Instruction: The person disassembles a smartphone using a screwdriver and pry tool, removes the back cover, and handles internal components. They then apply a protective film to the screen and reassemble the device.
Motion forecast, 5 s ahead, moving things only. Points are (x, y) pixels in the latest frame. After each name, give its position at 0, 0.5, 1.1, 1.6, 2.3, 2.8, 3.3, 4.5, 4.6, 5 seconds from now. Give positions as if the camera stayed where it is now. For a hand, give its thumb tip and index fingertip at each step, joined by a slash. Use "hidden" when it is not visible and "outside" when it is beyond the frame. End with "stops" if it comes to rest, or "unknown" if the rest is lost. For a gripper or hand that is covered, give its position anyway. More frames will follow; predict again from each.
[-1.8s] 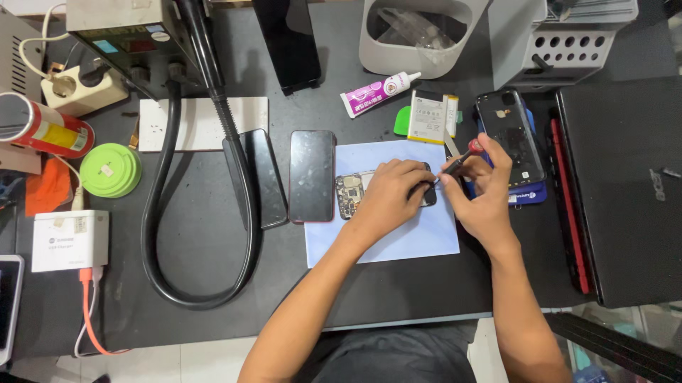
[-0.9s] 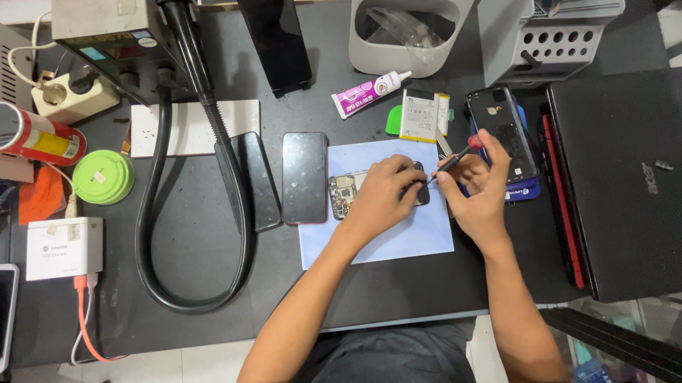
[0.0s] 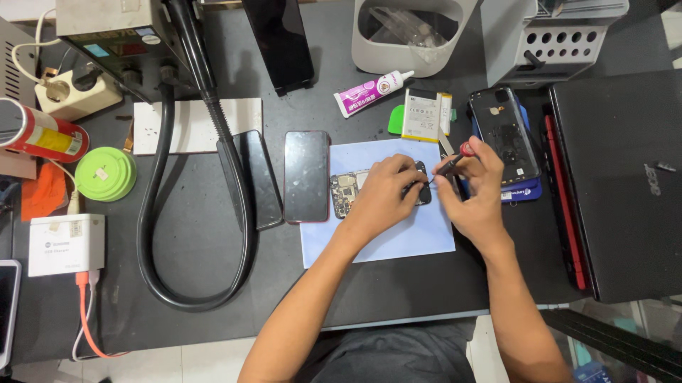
red-capped screwdriver: (450, 164) (461, 161) (453, 163) (451, 167) (452, 167) (465, 162) (459, 173) (465, 166) (467, 165) (458, 166)
left hand: (420, 187)/(423, 180) (421, 188)/(424, 179) (421, 188)/(423, 181) (422, 188)/(423, 182) (423, 188)/(423, 181) (423, 188)/(424, 181) (422, 188)/(423, 181) (418, 194)/(420, 178) (423, 198)/(421, 174) (412, 216)/(394, 163)
right hand: (437, 180)/(471, 138) (446, 175)/(491, 132) (442, 179)/(476, 137) (436, 182)/(474, 146) (439, 183)/(473, 146) (448, 175)/(492, 135) (445, 185)/(482, 146) (451, 176)/(491, 135) (451, 176)/(490, 135) (451, 179)/(463, 140)

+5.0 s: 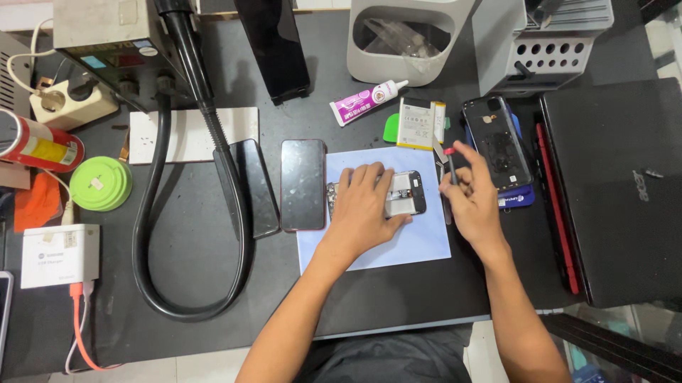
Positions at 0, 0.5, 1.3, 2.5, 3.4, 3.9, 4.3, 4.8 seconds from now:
red-capped screwdriver: (453, 172) (464, 149) (444, 176) (444, 170) stops
left hand: (408, 222)/(390, 170) (406, 224)/(396, 174) (421, 215)/(397, 167) (412, 228)/(397, 178) (410, 227)/(397, 178) (412, 227)/(397, 178) (411, 226)/(402, 177) (411, 211)/(405, 181)
right hand: (446, 186)/(457, 147) (462, 149)/(468, 120) (446, 172)/(444, 163) (434, 172)/(463, 154) (427, 178)/(458, 149) (427, 181)/(456, 152) (428, 180)/(461, 153) (428, 183)/(455, 151)

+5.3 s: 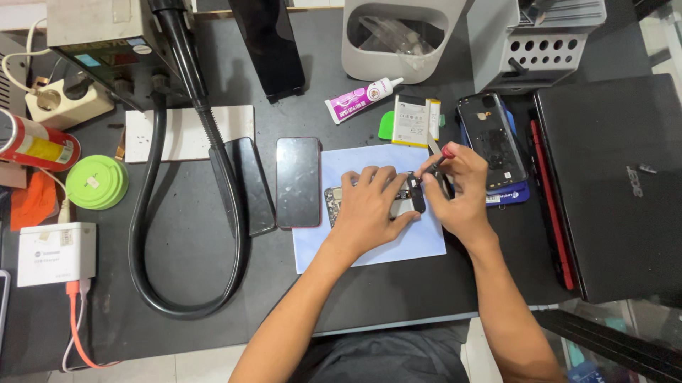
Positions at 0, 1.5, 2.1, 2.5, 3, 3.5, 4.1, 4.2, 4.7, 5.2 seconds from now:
opened smartphone: (375, 199) (377, 202) (378, 200) (378, 200) (379, 194) (375, 193) (376, 191) (377, 190) (383, 183) (385, 178)
red-capped screwdriver: (435, 164) (444, 179) (510, 122) (477, 142) (430, 170) (427, 178) stops
black speaker cover: (417, 194) (420, 195) (491, 142) stops
small circuit board: hidden hidden (415, 190) (415, 190) (415, 190) (411, 181) (415, 178) (425, 176) (479, 154) (480, 143)
left hand: (416, 219)/(405, 176) (419, 220)/(415, 174) (382, 235)/(374, 173) (381, 229)/(375, 181) (382, 220)/(374, 174) (381, 217)/(372, 172) (382, 218)/(372, 171) (383, 218)/(372, 171) (385, 210)/(372, 164) (388, 203)/(371, 156)
right hand: (424, 178)/(448, 149) (424, 180)/(427, 184) (491, 126)/(499, 126) (459, 145)/(463, 138) (432, 170)/(439, 161) (420, 184)/(423, 179) (428, 174)/(430, 169) (438, 167)/(439, 162) (486, 154)/(487, 151) (467, 153)/(470, 152)

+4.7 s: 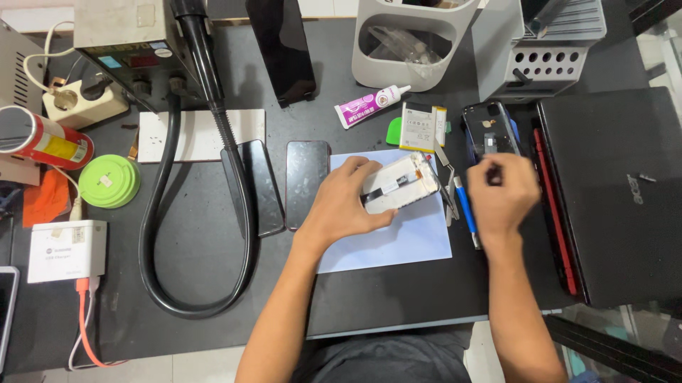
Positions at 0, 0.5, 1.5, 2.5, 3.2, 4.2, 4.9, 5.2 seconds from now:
opened smartphone: (389, 187) (391, 182) (413, 166) (384, 181) (391, 175) (361, 192) stops
left hand: (391, 213)/(378, 168) (394, 207)/(378, 160) (357, 163)/(361, 136) (356, 160)/(355, 132) (356, 156)/(347, 129) (325, 146)/(370, 133) (331, 146)/(375, 137) (332, 147)/(375, 136)
right hand: (489, 160)/(491, 158) (471, 159)/(473, 159) (449, 176)/(444, 165) (396, 227)/(396, 192) (428, 196)/(405, 179) (469, 185)/(471, 179) (456, 196)/(462, 190) (438, 187)/(449, 182)

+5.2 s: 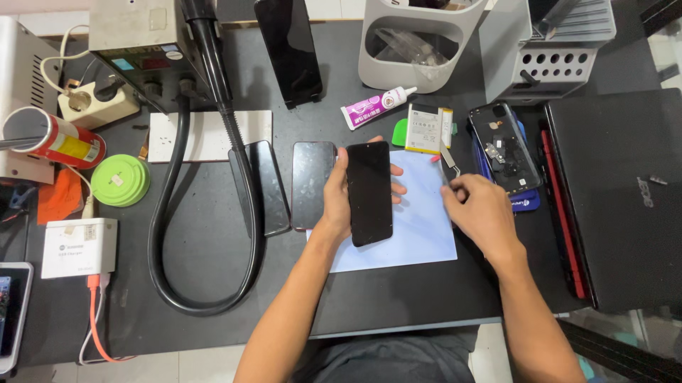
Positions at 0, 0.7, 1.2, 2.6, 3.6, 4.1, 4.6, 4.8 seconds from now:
red-capped screwdriver: (444, 177) (474, 158) stops
flat metal pry tool: (454, 203) (456, 185) (456, 197) (463, 184) (465, 178) (466, 171) (423, 150) (425, 164)
right hand: (444, 189)/(455, 184) (454, 194)/(464, 192) (455, 205)/(466, 201) (478, 167)/(476, 168) (468, 171)/(472, 165) (467, 169)/(473, 162) (418, 151)/(414, 146) (434, 156)/(427, 151)

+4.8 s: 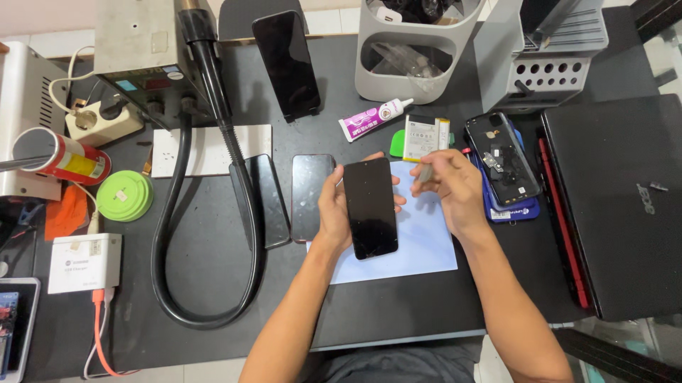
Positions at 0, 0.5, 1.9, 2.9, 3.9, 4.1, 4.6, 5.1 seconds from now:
flat metal pry tool: (424, 173) (423, 170) (410, 173) (405, 179) (431, 165) (454, 162) (466, 168) (461, 177)
right hand: (433, 165)/(426, 160) (417, 170)/(416, 157) (400, 172)/(402, 162) (394, 176)/(395, 168) (436, 167)/(430, 163) (453, 160)/(450, 155) (455, 169)/(460, 168) (448, 176)/(455, 173)

